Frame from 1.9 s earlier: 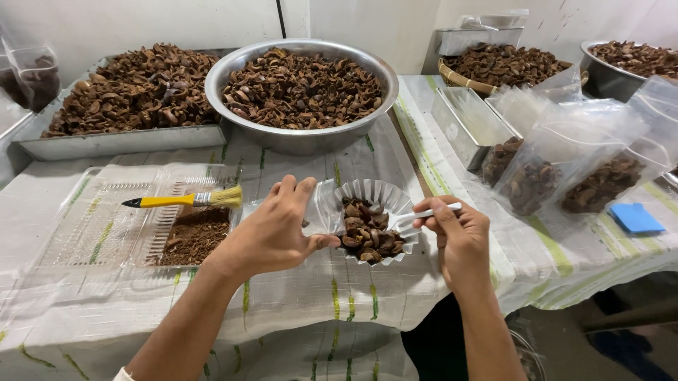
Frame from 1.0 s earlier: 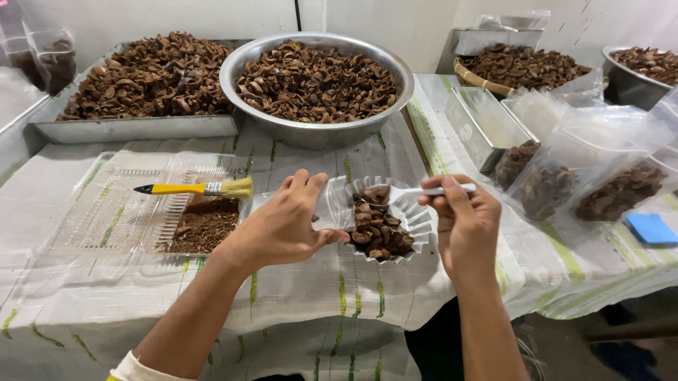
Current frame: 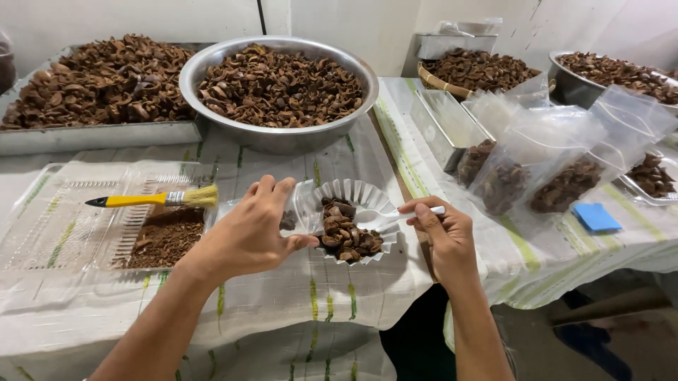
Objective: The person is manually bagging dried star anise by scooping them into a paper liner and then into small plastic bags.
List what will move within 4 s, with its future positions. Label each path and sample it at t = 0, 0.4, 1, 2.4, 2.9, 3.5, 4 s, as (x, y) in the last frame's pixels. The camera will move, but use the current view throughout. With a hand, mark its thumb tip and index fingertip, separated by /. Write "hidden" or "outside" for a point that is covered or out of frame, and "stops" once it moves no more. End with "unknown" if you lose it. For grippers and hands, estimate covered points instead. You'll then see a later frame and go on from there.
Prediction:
white plastic spoon: (398, 217) (384, 219) (396, 212) (350, 234) (414, 223) (396, 221) (400, 217)
small clear plastic zip bag: (293, 212) (292, 211) (291, 213) (278, 196) stops
left hand: (312, 245)/(294, 185) (311, 244)/(294, 185) (312, 244)/(293, 185) (309, 225)/(276, 178) stops
right hand: (420, 206)/(402, 213) (405, 209)/(385, 212) (428, 199)/(411, 204) (367, 245)/(356, 235) (423, 211)/(413, 221) (419, 203)/(402, 212) (418, 200)/(402, 211)

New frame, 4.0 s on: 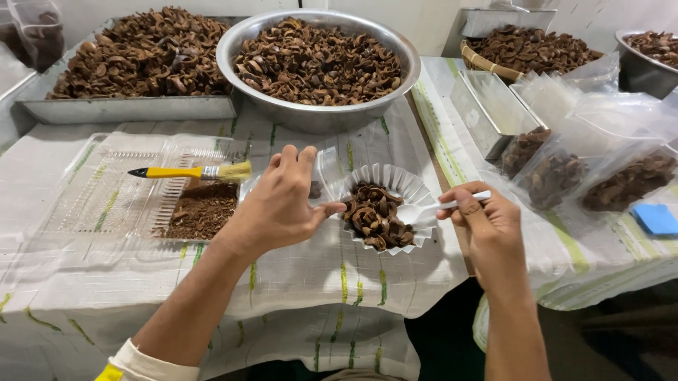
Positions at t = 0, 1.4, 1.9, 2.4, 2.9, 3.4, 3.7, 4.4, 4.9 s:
white plastic spoon: (441, 206) (394, 179) (449, 182) (400, 226) (440, 211) (476, 207) (468, 218) (444, 229) (432, 229)
small clear plastic zip bag: (317, 179) (325, 190) stops
left hand: (339, 209)/(315, 156) (347, 221)/(328, 161) (353, 226)/(327, 163) (352, 224)/(325, 156) (348, 224)/(324, 158) (351, 226)/(327, 161) stops
right hand: (463, 189)/(444, 200) (419, 170)/(396, 176) (478, 177)/(461, 177) (421, 230)/(406, 225) (461, 215)/(440, 213) (495, 200)/(482, 207) (478, 202)/(467, 214) (457, 223)/(445, 224) (449, 223)/(437, 225)

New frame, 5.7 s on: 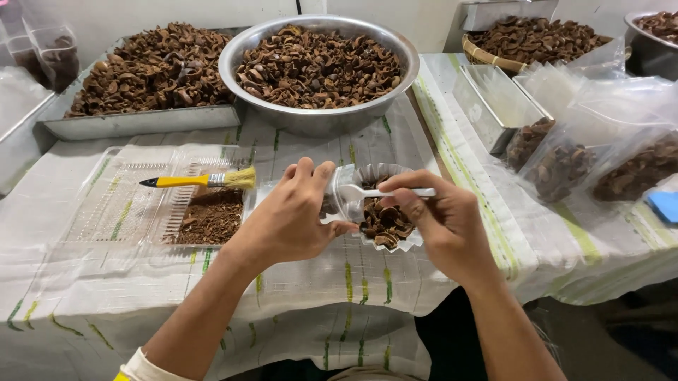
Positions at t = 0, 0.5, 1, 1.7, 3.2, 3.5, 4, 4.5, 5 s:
white plastic spoon: (381, 194) (454, 214) (420, 230) (403, 238) (470, 218) (466, 224) (450, 231) (416, 227) (413, 223)
small clear plastic zip bag: (331, 197) (330, 199) (332, 199) (333, 200) (308, 165) (279, 158) (335, 195) stops
left hand: (356, 235)/(333, 174) (357, 235)/(333, 169) (358, 235)/(334, 171) (361, 237)/(334, 170) (331, 189)/(308, 138) (288, 170)/(295, 127) (361, 227)/(333, 166) stops
right hand: (405, 192)/(393, 188) (467, 194)/(456, 211) (430, 228)/(425, 226) (416, 253)/(419, 238) (496, 214)/(481, 214) (488, 216)/(476, 218) (465, 226)/(455, 228) (421, 233)/(419, 222) (418, 229)/(417, 217)

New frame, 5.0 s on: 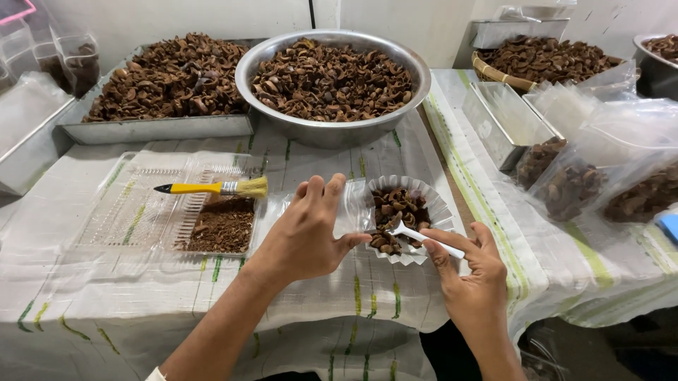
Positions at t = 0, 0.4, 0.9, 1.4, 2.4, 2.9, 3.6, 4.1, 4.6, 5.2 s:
white plastic spoon: (422, 239) (416, 236) (412, 226) (428, 218) (457, 207) (436, 248) (405, 225) (409, 216) (385, 182) (438, 236)
small clear plastic zip bag: (344, 208) (342, 208) (337, 207) (334, 206) (331, 189) (341, 197) (339, 197) (337, 201) (333, 202) (338, 205)
left hand: (369, 240)/(343, 177) (367, 241)/(339, 177) (361, 239)/(332, 175) (361, 237)/(331, 172) (360, 216)/(321, 163) (362, 220)/(328, 168) (363, 221)/(327, 173) (363, 222)/(328, 180) (360, 229)/(326, 175) (364, 233)/(333, 178)
right hand: (427, 245)/(426, 233) (423, 253)/(421, 231) (421, 243)/(410, 219) (443, 231)/(438, 213) (479, 216)/(463, 215) (453, 253)/(440, 258) (410, 238)/(406, 224) (419, 232)/(413, 220) (404, 191)/(396, 182) (452, 240)/(446, 244)

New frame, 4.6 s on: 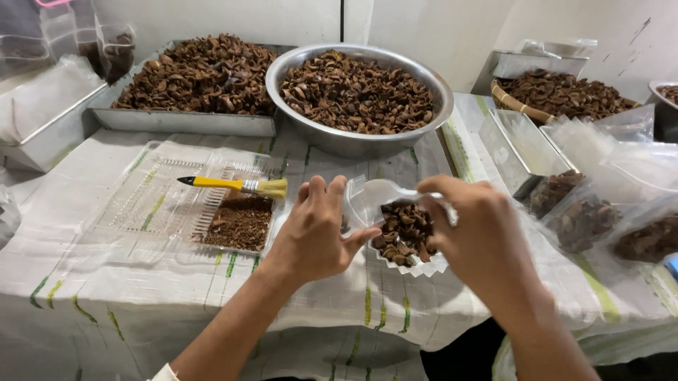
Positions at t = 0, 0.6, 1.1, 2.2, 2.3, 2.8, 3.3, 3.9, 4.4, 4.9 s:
white plastic spoon: (408, 195) (454, 253) (434, 236) (450, 233) (451, 229) (437, 236) (423, 228) (436, 230) (444, 214) (398, 204)
right hand: (426, 205)/(418, 196) (468, 257)/(461, 261) (444, 251)/(441, 238) (470, 236)/(460, 235) (475, 232)/(464, 236) (459, 245)/(447, 246) (430, 240)/(429, 235) (441, 239)/(439, 233) (458, 227)/(458, 222) (415, 208)/(428, 228)

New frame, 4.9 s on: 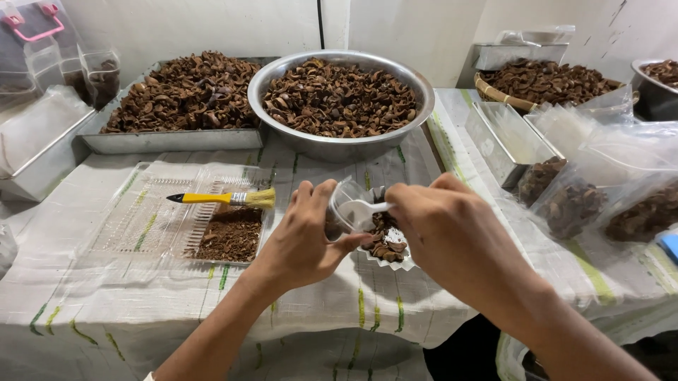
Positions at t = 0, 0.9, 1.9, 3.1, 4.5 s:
white plastic spoon: (375, 207) (351, 207) hidden (427, 242) (399, 230)
small clear plastic zip bag: (341, 212) (339, 226) (350, 226) (349, 230) (342, 214)
left hand: (369, 246)/(338, 190) (363, 231)/(356, 201) (368, 255)/(349, 202) (366, 258)/(349, 198) (361, 237)/(334, 187)
right hand: (391, 210)/(406, 229) (386, 190)/(383, 208) (461, 218)/(447, 221) (434, 251)/(420, 248) (405, 242)/(394, 236)

